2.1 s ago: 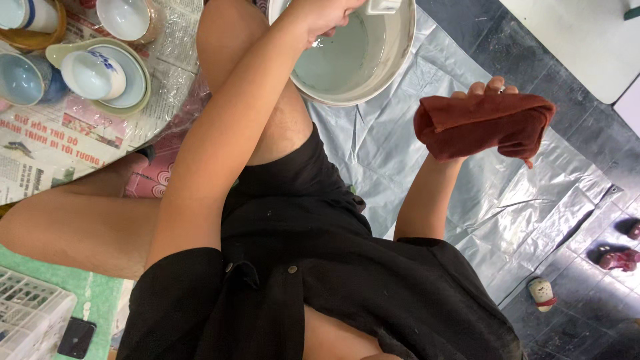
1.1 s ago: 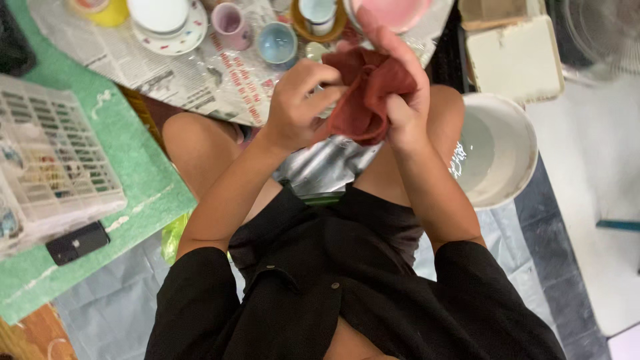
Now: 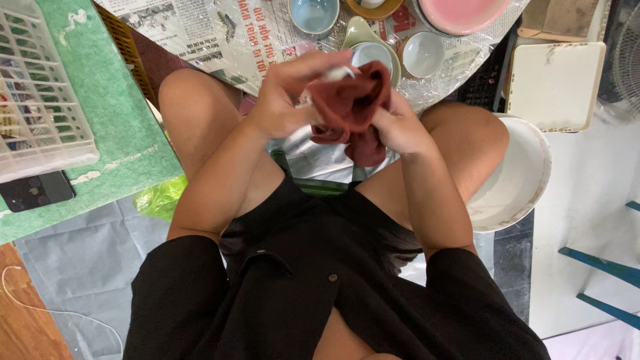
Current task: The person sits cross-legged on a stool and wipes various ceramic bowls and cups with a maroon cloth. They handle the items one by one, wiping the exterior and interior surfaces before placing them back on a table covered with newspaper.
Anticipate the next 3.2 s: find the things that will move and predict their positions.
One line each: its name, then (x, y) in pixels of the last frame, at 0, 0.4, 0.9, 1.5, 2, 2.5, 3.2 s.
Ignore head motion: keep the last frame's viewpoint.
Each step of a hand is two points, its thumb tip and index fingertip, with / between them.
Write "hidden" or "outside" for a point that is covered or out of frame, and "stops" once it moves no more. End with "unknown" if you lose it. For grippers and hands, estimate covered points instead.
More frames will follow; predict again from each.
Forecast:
maroon cloth: (352, 105) (434, 71) (337, 97) (346, 80) (342, 87) (354, 87) (328, 87)
small square blue-and-white dish: (338, 74) (328, 78) (319, 73) hidden hidden hidden hidden
left hand: (333, 117)/(345, 58) (318, 98)/(333, 48) (337, 109)/(327, 45) (347, 101)/(339, 75) (337, 115)/(335, 99) (347, 119)/(338, 86) (337, 87)/(341, 77)
right hand: (365, 100)/(358, 81) (434, 77)/(439, 47) (333, 111)/(328, 86) (341, 125)/(328, 84) (344, 105)/(347, 59) (359, 86)/(351, 90) (343, 117)/(340, 81)

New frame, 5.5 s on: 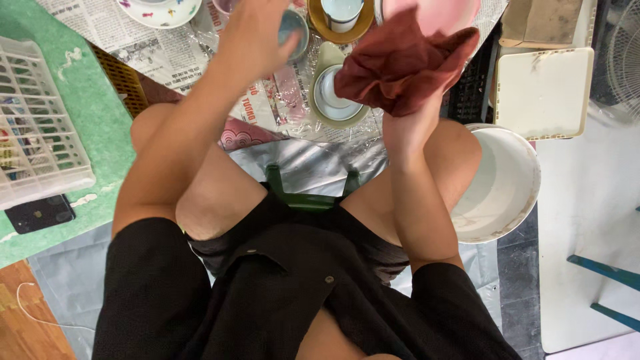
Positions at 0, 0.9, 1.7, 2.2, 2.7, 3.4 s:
maroon cloth: (403, 66) (406, 60) (528, 269) (523, 289) (562, 263) (329, 160)
light blue mug with handle: (292, 34) (283, 41) (505, 190) (524, 215) (490, 225) (311, 147)
right hand: (404, 84)/(420, 64) (452, 59)/(434, 31) (549, 298)/(555, 276) (547, 311)/(549, 288) (574, 289)/(606, 288) (347, 174)/(341, 159)

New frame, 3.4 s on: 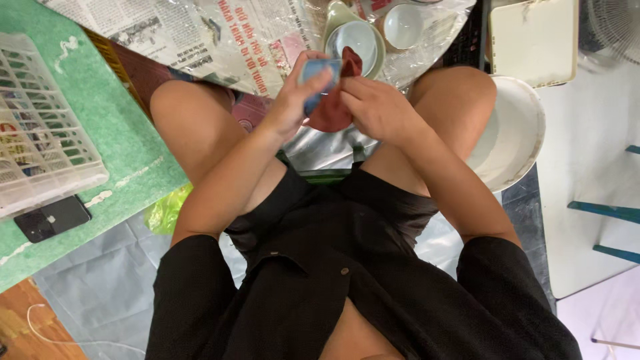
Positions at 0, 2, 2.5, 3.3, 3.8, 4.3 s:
maroon cloth: (335, 100) (277, 53) (277, 74) (265, 74) (285, 76) (292, 95)
light blue mug with handle: (318, 82) (156, 109) (146, 106) (160, 91) (161, 80) (186, 66)
left hand: (328, 69)/(334, 59) (99, 104)/(141, 57) (85, 106)/(135, 65) (118, 90)/(175, 62) (119, 97)/(163, 43) (136, 76)/(167, 34)
right hand: (353, 114)/(348, 97) (240, 62)/(226, 38) (287, 83)/(266, 54) (236, 95)/(224, 69) (292, 75)/(289, 31) (315, 83)/(313, 47)

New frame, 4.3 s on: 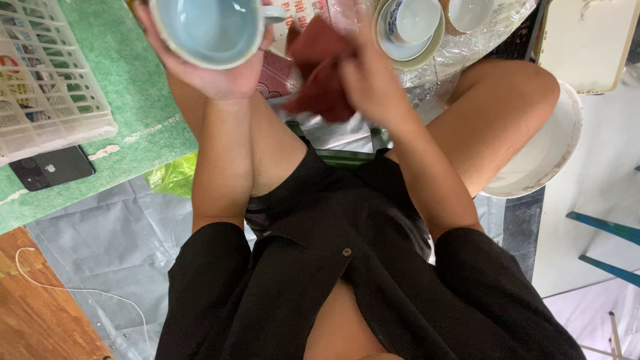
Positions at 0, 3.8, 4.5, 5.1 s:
maroon cloth: (322, 72) (620, 219) (609, 124) outside
light blue mug with handle: (210, 22) outside stops
white cup with blue floral pattern: (413, 19) (580, 142) (533, 98) (451, 69)
left hand: (151, 26)/outside (551, 138)/(557, 133) (521, 111)/(545, 74) outside
right hand: (349, 63)/(354, 20) (632, 268)/outside outside (386, 31)/outside

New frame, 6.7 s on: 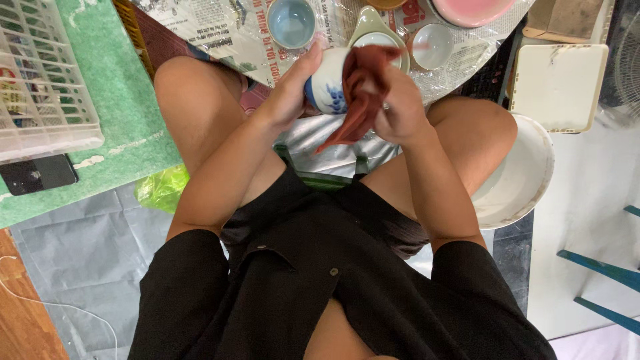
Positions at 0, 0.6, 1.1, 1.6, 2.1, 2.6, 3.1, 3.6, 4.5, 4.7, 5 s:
maroon cloth: (362, 92) (487, 35) (361, 68) (334, 56) (307, 95) (333, 89) (419, 78) (318, 92) (335, 79) (340, 61) (367, 100)
white cup with blue floral pattern: (328, 82) (308, 69) (309, 83) (305, 92) (215, 86) (203, 46) (318, 78) hidden hidden (325, 89) (353, 84)
left hand: (312, 47)/(346, 56) (293, 89)/(330, 37) (287, 109)/(332, 64) (274, 110)/(341, 70) (148, 96)/(264, 77) (154, 74)/(219, 5) (317, 111)/(324, 46) (332, 88)/(349, 57) (314, 58)/(349, 51) (325, 84)/(341, 66) (361, 105)/(340, 55)
right hand: (358, 96)/(359, 85) (514, 48)/(477, 10) (377, 49)/(391, 38) (330, 84)/(347, 50) (321, 126)/(331, 59) (368, 93)/(359, 79) (466, 81)/(460, 55) (319, 116)/(327, 74) (315, 115)/(314, 84) (335, 96)/(339, 81) (393, 68)/(370, 56)

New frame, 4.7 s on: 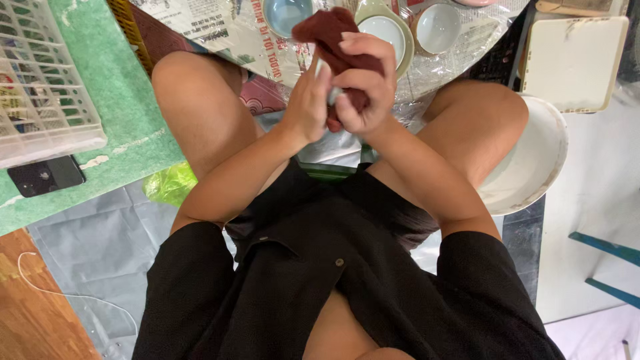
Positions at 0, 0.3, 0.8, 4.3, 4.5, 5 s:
maroon cloth: (340, 52) (370, 92) (336, 66) (440, 61) (436, 63) (423, 62)
white cup with blue floral pattern: (326, 82) (355, 76) hidden (276, 13) stops
left hand: (325, 77)/(342, 57) (364, 98)/(340, 45) (313, 51)/(355, 52) unknown
right hand: (336, 90)/(339, 74) (397, 57)/(372, 46) (315, 126)/(320, 89) (489, 35)/(484, 24) (509, 41)/(496, 37) (501, 45)/(483, 45)

